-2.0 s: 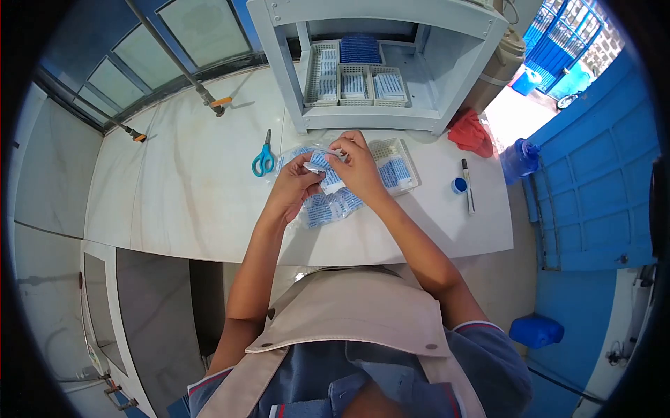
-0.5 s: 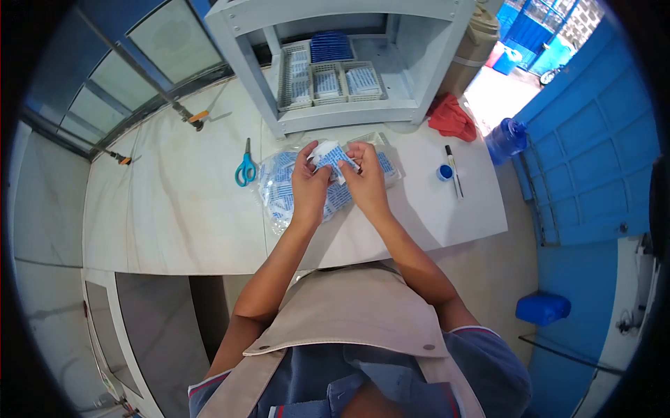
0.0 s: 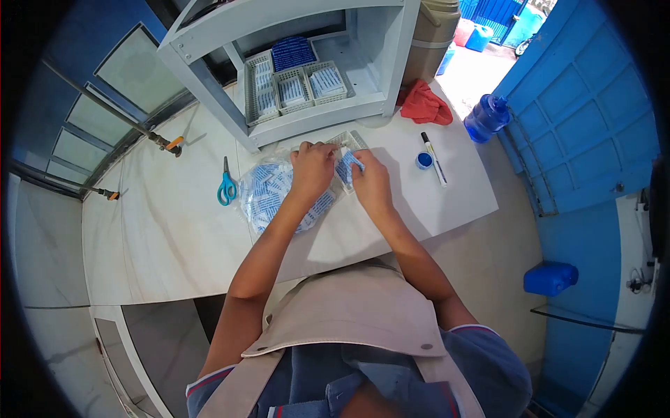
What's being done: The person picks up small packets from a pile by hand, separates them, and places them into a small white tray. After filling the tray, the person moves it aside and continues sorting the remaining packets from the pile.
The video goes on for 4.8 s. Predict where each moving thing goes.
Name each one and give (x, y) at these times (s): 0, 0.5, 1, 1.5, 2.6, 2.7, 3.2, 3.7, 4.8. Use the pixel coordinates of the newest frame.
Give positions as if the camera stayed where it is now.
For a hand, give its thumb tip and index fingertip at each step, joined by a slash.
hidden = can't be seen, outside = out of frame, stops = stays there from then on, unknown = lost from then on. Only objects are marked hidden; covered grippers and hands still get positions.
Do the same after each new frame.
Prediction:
white packet with blue print: hidden hidden hidden hidden (263, 176) (265, 177) (254, 180) (244, 185) (348, 163)
left hand: (334, 159)/(335, 148) (337, 159)/(341, 149) (344, 158)/(346, 151) (307, 158)/(314, 152) (271, 192)/(265, 183) (269, 188)/(261, 180) (254, 186)/(251, 185) (244, 188)/(243, 187) (344, 169)/(339, 147)
right hand: (354, 163)/(357, 155) (362, 164)/(366, 158) (356, 173)/(363, 163) (351, 160)/(355, 151) (276, 172)/(275, 170) (274, 172)/(275, 171) (281, 183)/(277, 171) (264, 186)/(262, 181) (356, 164)/(356, 148)

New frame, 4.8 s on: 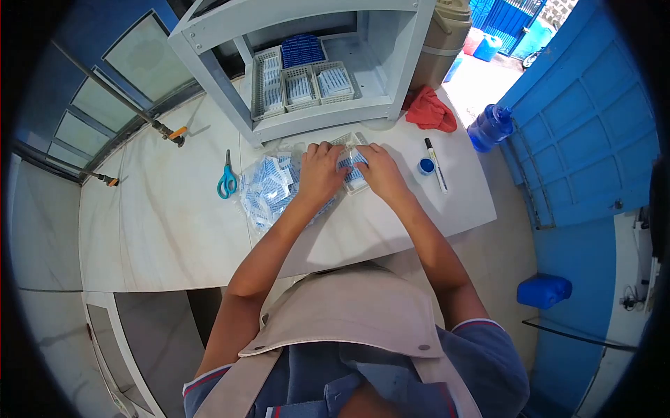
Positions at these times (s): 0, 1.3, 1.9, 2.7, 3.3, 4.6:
small stack of white and blue packets: hidden (264, 180) (276, 183) (278, 174) stops
left hand: (346, 169)/(343, 147) (255, 191)/(252, 171) (271, 185)/(270, 181) (272, 185)/(264, 164) (276, 184)/(270, 170) (264, 170)/(266, 167)
right hand: (358, 165)/(360, 149) (270, 185)/(273, 171) (277, 168)/(276, 169) (290, 150)/(287, 154) (285, 159)/(283, 161) (293, 164)/(289, 152)

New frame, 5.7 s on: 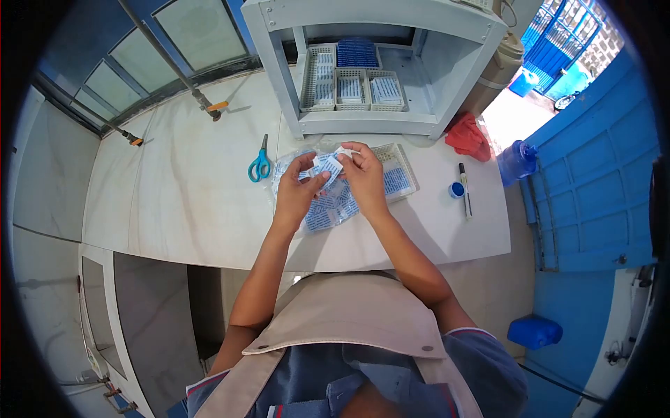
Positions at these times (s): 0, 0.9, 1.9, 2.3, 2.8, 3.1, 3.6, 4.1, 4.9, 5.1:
small stack of white and blue packets: (327, 167) (332, 172) (394, 153) (389, 153) (389, 158) (389, 160) (386, 162) (385, 160) stops
left hand: (328, 173)/(314, 156) (330, 163)/(336, 168) (369, 136)/(376, 143) (377, 155)/(381, 147) (376, 159)/(376, 159) (378, 163)/(380, 161) (371, 156)/(372, 153) (310, 174)/(311, 169) (297, 177)/(298, 163) (311, 172)/(312, 171)
right hand: (342, 154)/(341, 150) (341, 155)/(335, 151) (408, 153)/(399, 142) (398, 151)/(390, 144) (396, 156)/(390, 151) (399, 160)/(393, 155) (397, 161)/(396, 155) (376, 156)/(368, 148) (324, 182)/(326, 170) (321, 166)/(319, 162)

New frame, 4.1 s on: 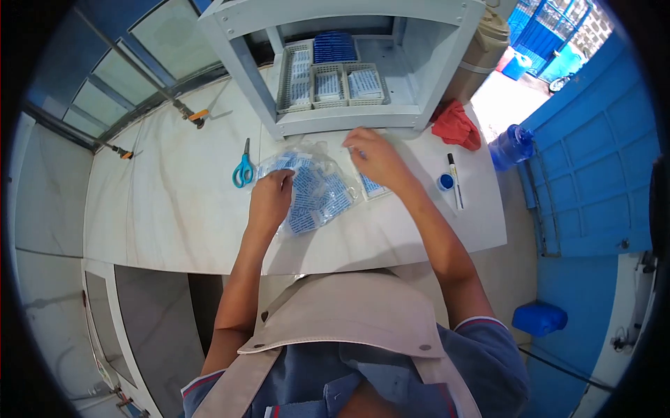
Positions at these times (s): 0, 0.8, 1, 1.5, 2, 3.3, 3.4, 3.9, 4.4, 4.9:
white packet with blue print: hidden (302, 178) (300, 172) (298, 175) (308, 160) (301, 180) (302, 179) (290, 177) (279, 176) (288, 177)
left hand: (289, 178)/(290, 172) (277, 181)/(278, 167) (289, 176)/(291, 175) (284, 168)/(289, 176) (286, 166)/(291, 172) (258, 179)/(261, 178) (267, 177)/(270, 176) (283, 176)/(288, 172) (277, 175)/(279, 174) (284, 175)/(287, 171)
right hand: (355, 154)/(347, 147) (305, 184)/(307, 171) (299, 169)/(298, 164) (298, 164)/(304, 163) (316, 146)/(323, 146) (297, 163)/(295, 148) (298, 162)/(300, 148) (309, 149)/(311, 141) (342, 167)/(334, 157) (320, 159)/(321, 153)

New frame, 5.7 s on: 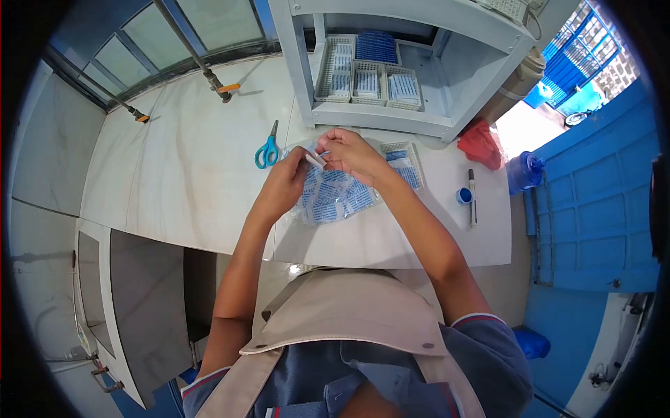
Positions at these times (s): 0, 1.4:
white packet with blue print: (314, 160) (280, 170)
left hand: (303, 169)/(307, 158) (276, 169)/(280, 161)
right hand: (320, 149)/(319, 144) (314, 162)/(311, 161)

